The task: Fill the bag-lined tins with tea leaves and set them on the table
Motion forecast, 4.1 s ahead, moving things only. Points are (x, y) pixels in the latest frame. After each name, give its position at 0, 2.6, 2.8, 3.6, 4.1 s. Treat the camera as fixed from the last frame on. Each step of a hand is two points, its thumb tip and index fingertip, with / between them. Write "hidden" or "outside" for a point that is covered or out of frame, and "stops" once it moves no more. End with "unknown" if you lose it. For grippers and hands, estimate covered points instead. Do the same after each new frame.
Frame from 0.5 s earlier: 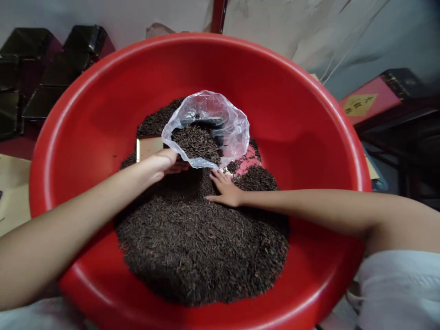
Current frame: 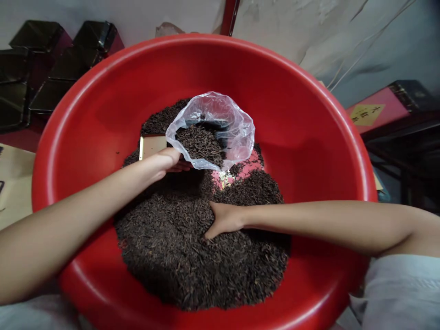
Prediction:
black rectangular tea tin: (201, 154) hidden (213, 161) (210, 156) (212, 154)
clear plastic liner bag: (213, 130) (237, 149) (213, 124) (221, 115) (220, 118)
right hand: (204, 246)/(201, 216) (241, 222)/(242, 185) (216, 220)/(210, 201) (254, 144)/(236, 150) (247, 121)/(260, 87)

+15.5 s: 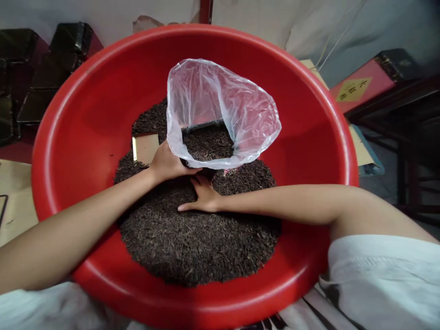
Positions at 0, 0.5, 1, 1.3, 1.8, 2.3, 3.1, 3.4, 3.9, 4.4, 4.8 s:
clear plastic liner bag: (219, 115) (222, 120) (225, 125) (224, 123) (223, 133) (221, 143) (218, 110) (223, 120) (223, 119) (224, 123) (207, 107)
handful of dark tea leaves: hidden (197, 219) (204, 218) (208, 213) (235, 213) (212, 106) hidden hidden hidden hidden hidden
right hand: (177, 211)/(190, 179) (192, 242)/(186, 213) (201, 245)/(198, 226) (205, 234)/(192, 214) (240, 263)/(196, 222) (208, 135)/(190, 113) (252, 71)/(247, 60) (273, 87)/(263, 83) (209, 150)/(207, 155) (208, 152)/(204, 156) (259, 114)/(255, 80)

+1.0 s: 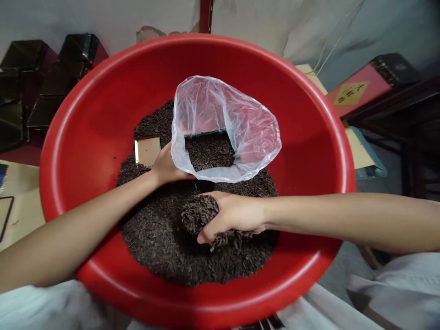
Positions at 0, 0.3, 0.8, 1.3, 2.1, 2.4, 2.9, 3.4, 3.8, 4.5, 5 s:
black rectangular tea tin: (208, 156) (208, 155) (208, 156) (208, 157) (204, 150) (207, 150) (204, 159) (204, 161) (204, 159) (204, 155) (208, 170)
clear plastic liner bag: (223, 128) (223, 126) (222, 136) (220, 146) (217, 114) (222, 123) (222, 123) (223, 126) (206, 112) (210, 134) (209, 153)
handful of dark tea leaves: (203, 218) (207, 214) (230, 212) (209, 111) hidden hidden hidden hidden hidden hidden hidden
right hand: (200, 244)/(198, 226) (204, 233)/(192, 214) (234, 257)/(194, 221) (206, 139)/(189, 118) (245, 80)/(242, 70) (266, 94)/(258, 89) (208, 152)/(206, 157) (207, 154)/(203, 158) (255, 118)/(251, 86) (214, 144)/(216, 127) (213, 145)/(214, 156)

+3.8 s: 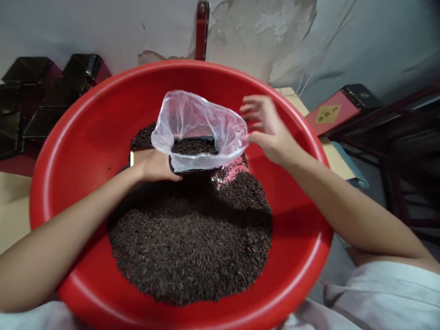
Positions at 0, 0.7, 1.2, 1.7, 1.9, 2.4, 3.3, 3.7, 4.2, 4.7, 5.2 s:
black rectangular tea tin: (197, 172) (197, 169) (201, 183) (201, 175) (199, 168) (202, 178) (200, 170) (201, 168) (197, 165) (201, 165) (200, 164)
clear plastic liner bag: (199, 130) (203, 149) (202, 167) (201, 162) (197, 158) (200, 166) (203, 161) (204, 157) (192, 153) (200, 151) (200, 151)
black tin lid with gold inside: (140, 158) (140, 158) (140, 158) (140, 158) (140, 158) (140, 158) (140, 158) (140, 158) (140, 158) (142, 160) (142, 133)
right hand: (243, 138)/(238, 112) (207, 159)/(209, 143) (206, 160)/(208, 169) (200, 180)/(202, 170) (198, 168)/(205, 168) (201, 162)/(205, 169) (218, 144)/(219, 144) (227, 145)/(223, 146) (196, 168)/(191, 147) (216, 140)/(209, 136) (227, 131)/(229, 117)

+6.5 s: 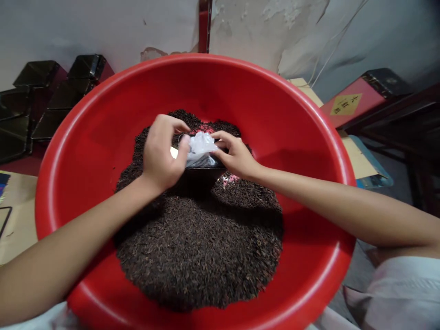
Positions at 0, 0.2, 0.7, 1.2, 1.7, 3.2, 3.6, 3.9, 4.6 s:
black tin lid with gold inside: (175, 151) (162, 159) (162, 159) (162, 159) (169, 161) (164, 117) (176, 110) (206, 144) (205, 145)
left hand: (185, 142)/(188, 137) (203, 155)/(205, 146) (200, 153)/(196, 156) (168, 142)/(167, 131) (162, 163)/(156, 162) (150, 129)/(157, 117) (158, 129)/(167, 112) (185, 152)/(195, 151) (201, 172)/(188, 130)
right hand: (208, 150)/(206, 145) (208, 149)/(208, 143) (205, 159)/(200, 140) (202, 181)/(193, 147) (201, 155)/(197, 134) (206, 146)/(213, 116) (208, 146)/(216, 113) (211, 136)/(206, 141) (216, 133)/(214, 132)

